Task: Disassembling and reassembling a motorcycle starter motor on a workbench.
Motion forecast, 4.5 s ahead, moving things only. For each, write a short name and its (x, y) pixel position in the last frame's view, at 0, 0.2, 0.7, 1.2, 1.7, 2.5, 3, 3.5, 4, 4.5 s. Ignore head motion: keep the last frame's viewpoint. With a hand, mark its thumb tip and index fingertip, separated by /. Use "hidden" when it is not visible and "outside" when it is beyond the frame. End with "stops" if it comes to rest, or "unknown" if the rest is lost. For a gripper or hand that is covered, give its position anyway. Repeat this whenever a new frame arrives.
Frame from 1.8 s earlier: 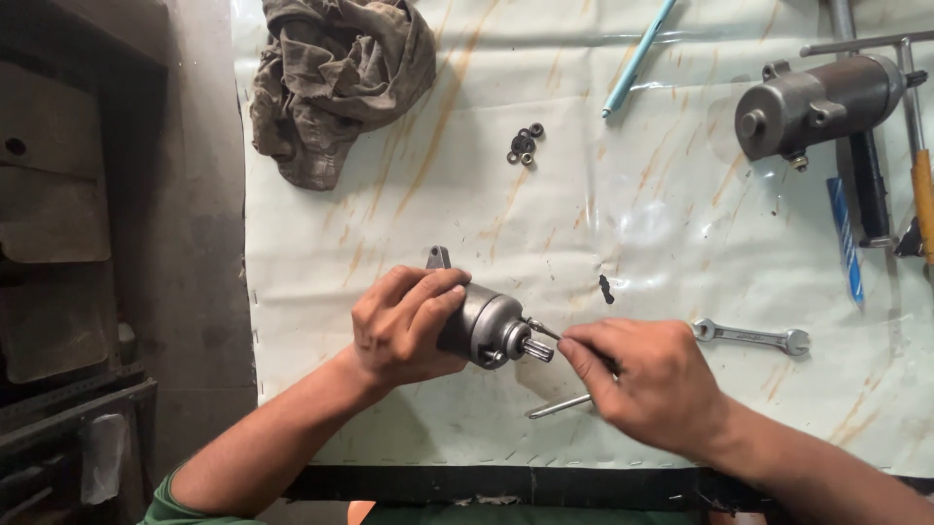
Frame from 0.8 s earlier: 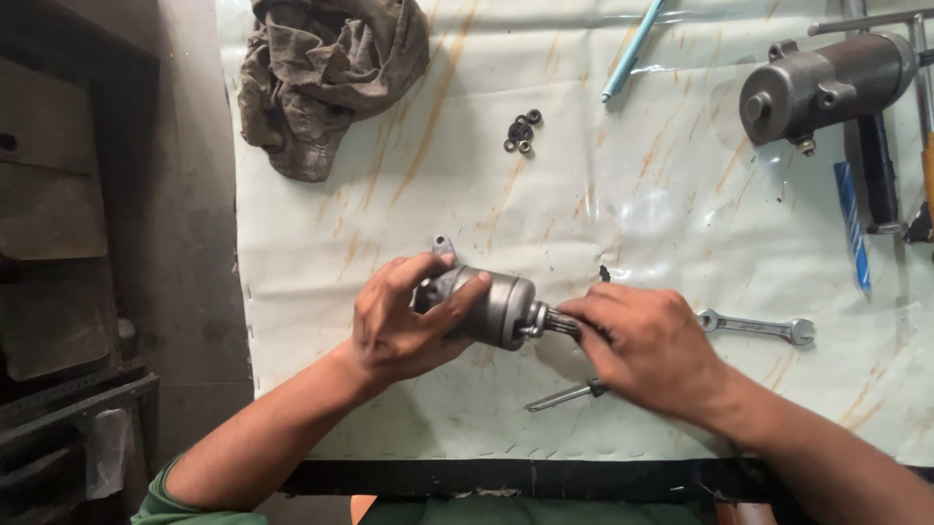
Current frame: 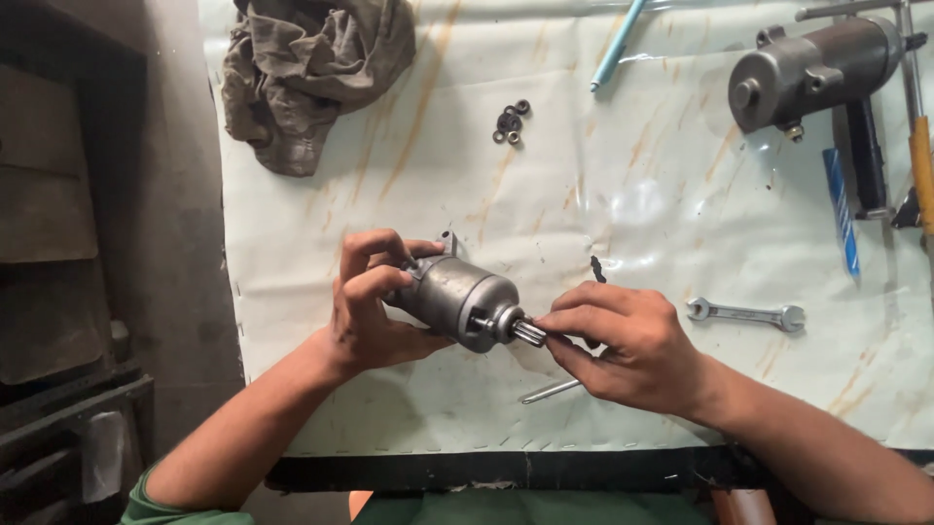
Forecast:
starter motor body with splined shaft: (445, 296) (438, 298) (438, 301) (446, 307) (443, 310) (450, 328) (452, 328) (455, 331) (441, 320) (442, 302)
round metal motor end cap: (490, 314) (467, 307) (475, 291) (491, 295) (492, 297) (497, 324) (497, 324) (497, 327) (493, 317) (469, 302)
small open-end wrench: (554, 321) (552, 322) (590, 343) (579, 294) (593, 271) (554, 307) (561, 299) (556, 320) (709, 297) (684, 277)
long through bolt: (482, 322) (442, 313) (457, 264) (487, 266) (495, 268) (526, 313) (527, 314) (528, 322) (617, 290) (608, 298)
left hand: (476, 323)/(402, 272) (473, 316)/(425, 261) (457, 342)/(446, 258) (468, 347)/(454, 263) (464, 344)/(451, 264) (451, 358)/(456, 287) (451, 357)/(453, 289) (455, 357)/(458, 294) (460, 352)/(444, 278) (465, 332)/(429, 267)
right hand: (552, 341)/(540, 318) (556, 334)/(551, 315) (536, 347)/(538, 325) (535, 319)/(532, 299) (594, 294)/(574, 263) (572, 306)/(543, 295) (576, 299)/(549, 292) (520, 336)/(516, 305) (655, 290)/(660, 273) (665, 273)/(654, 262)

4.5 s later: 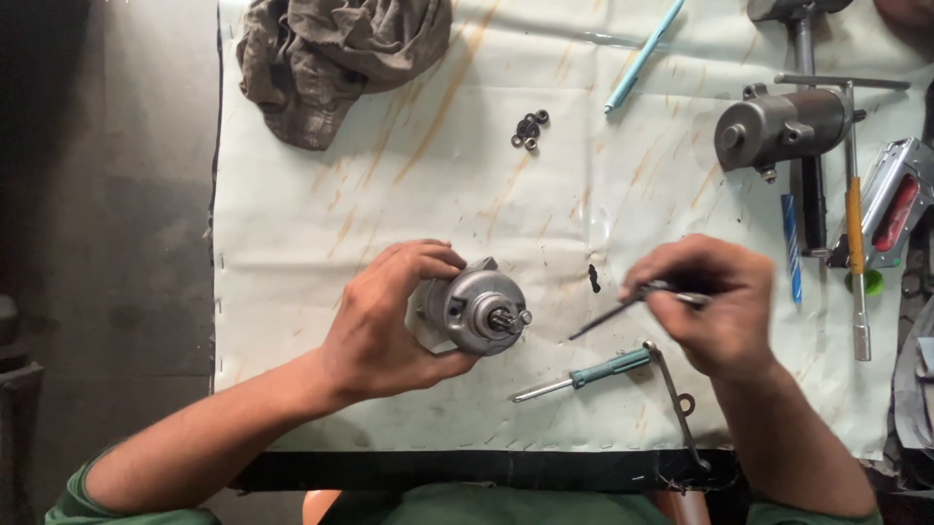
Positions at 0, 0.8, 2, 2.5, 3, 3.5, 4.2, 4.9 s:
small open-end wrench: (686, 298) (572, 335) (579, 330) (579, 332) (570, 339) (577, 322) (592, 346) hidden
long through bolt: (610, 314) (514, 359) stops
long through bolt: (524, 316) (500, 319) (498, 311) (495, 314) (495, 311) (503, 311) (502, 321) (523, 280)
left hand: (476, 341)/(452, 272) (492, 370)/(481, 252) (488, 358)/(481, 256) stops
right hand: (668, 293)/(660, 282) (538, 318)/(530, 296) (538, 308)/(537, 291) (533, 318)/(542, 292) (532, 311)/(537, 291) (532, 318)/(551, 288) (545, 317)/(549, 293) (546, 296)/(547, 277)

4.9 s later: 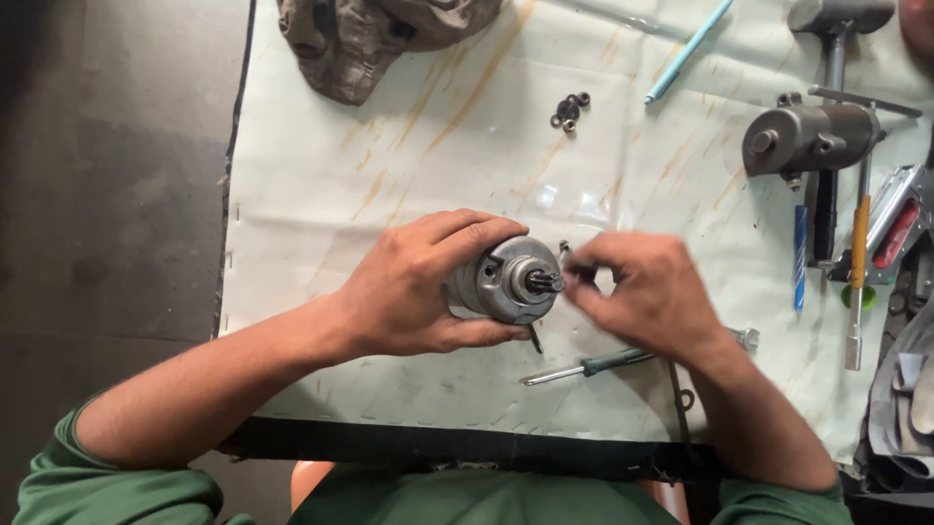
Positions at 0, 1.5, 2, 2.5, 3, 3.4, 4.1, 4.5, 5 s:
starter motor body with splined shaft: (490, 281) (488, 263) (492, 253) (490, 246) (492, 249) (492, 246) (491, 245) (481, 251) (487, 260)
round metal motor end cap: (521, 279) (505, 239) (503, 228) (498, 223) (498, 224) (498, 221) (495, 220) (488, 227) (493, 236)
long through bolt: (536, 338) (536, 338) (568, 311) (553, 314) (527, 309) (547, 321) (554, 307) (562, 311) (574, 318)
long dark bolt: hidden (701, 230) (636, 271) (572, 312) hidden hidden (523, 318) (545, 316) (587, 233)
left hand: (517, 337)/(519, 232) (508, 296)/(485, 184) (518, 338)/(519, 284) (506, 325)/(517, 296) (505, 321)/(514, 298) (495, 326)/(503, 306) (501, 318)/(509, 296) (503, 329)/(506, 299) (474, 314)/(478, 313)
right hand: (566, 282)/(567, 265) (685, 228)/(692, 216) (549, 318)/(577, 298) (529, 318)/(556, 290) (522, 318)/(534, 300) (531, 323)/(551, 316) (568, 361)/(569, 341) (504, 326)/(522, 292) (599, 236)/(654, 206)

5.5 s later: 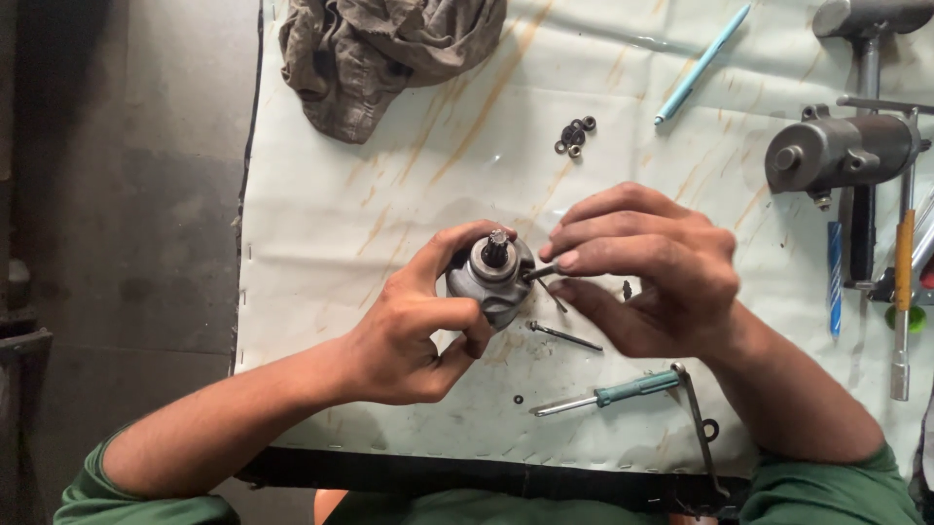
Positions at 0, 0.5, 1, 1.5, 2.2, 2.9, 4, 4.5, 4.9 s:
starter motor body with splined shaft: (487, 289) (488, 289) (484, 306) (486, 310) (489, 310) (490, 308) (489, 323) (491, 329) (478, 321)
round metal motor end cap: (495, 268) (495, 270) (502, 302) (507, 312) (510, 313) (510, 308) (513, 328) (521, 338) (845, 489)
long dark bolt: (544, 270) (529, 271) (539, 312) (543, 318) (546, 309) (546, 316) hidden hidden hidden
left hand: (470, 341)/(469, 348) (474, 342)/(470, 350) (512, 360)/(470, 269) (520, 365)/(476, 278) (516, 365)/(485, 277) (522, 368)/(464, 296) (512, 387)/(483, 281) (502, 368)/(490, 266) (494, 369)/(484, 259)
right hand: (545, 281)/(570, 253) (541, 287)/(533, 271) (550, 328)/(547, 304) (569, 341)/(548, 319) (573, 322)/(561, 304) (564, 330)/(549, 302) (542, 392)/(529, 278) (531, 382)/(497, 302) (649, 406)/(653, 291)

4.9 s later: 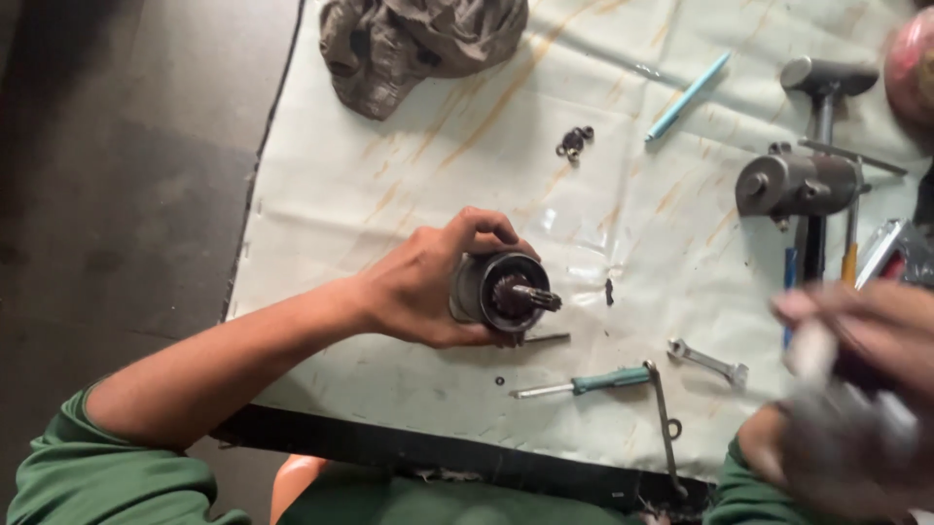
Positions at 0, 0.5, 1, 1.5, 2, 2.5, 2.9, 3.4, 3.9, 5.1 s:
starter motor body with splined shaft: (498, 290) (509, 317) (498, 311) (495, 297) (510, 301) (513, 300) (518, 304) (512, 298) (490, 278) (470, 270)
round metal motor end cap: (846, 430) (624, 273) (604, 303) (604, 303) hidden hidden hidden hidden (609, 297) (628, 199)
left hand: (508, 339)/(510, 230) (504, 361)/(530, 280) (516, 347)/(500, 280) (514, 341)/(478, 267) (537, 332)/(485, 283) (538, 330)/(485, 275) (540, 327)/(492, 287) (529, 335)/(500, 254) (501, 323)/(473, 236) (486, 317)/(449, 225)
right hand: (662, 371)/(684, 255) (618, 318)/(599, 244) (590, 362)/(566, 244) (584, 334)/(566, 254) (561, 340)/(546, 287) (552, 345)/(536, 302) (557, 349)/(540, 308) (553, 351)/(540, 300) (617, 341)/(592, 262) (699, 179)/(597, 189)

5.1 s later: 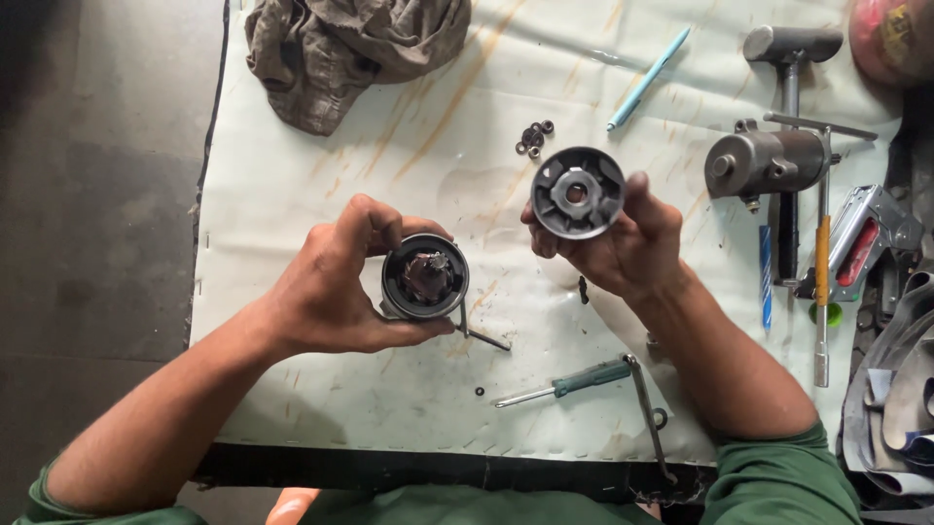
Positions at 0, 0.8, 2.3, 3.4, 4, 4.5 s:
starter motor body with splined shaft: (423, 277) (428, 280) (422, 288) (427, 294) (438, 320) (439, 317)
round metal motor end cap: (578, 193) (642, 250) (446, 286) (454, 292) (463, 322) (465, 318)
long dark bolt: (464, 315) (525, 260) hidden (554, 232) (454, 331) (456, 320)
left hand: (444, 323)/(396, 233) (452, 326)/(404, 238) (455, 336)/(416, 218) (462, 356)/(461, 249) (454, 372)/(474, 280) (456, 370)/(472, 275)
right hand: (642, 169)/(547, 184) (681, 332)/(619, 189) (459, 339)/(418, 257) (589, 244)/(586, 224) (492, 341)/(501, 326) (500, 325)/(494, 288)

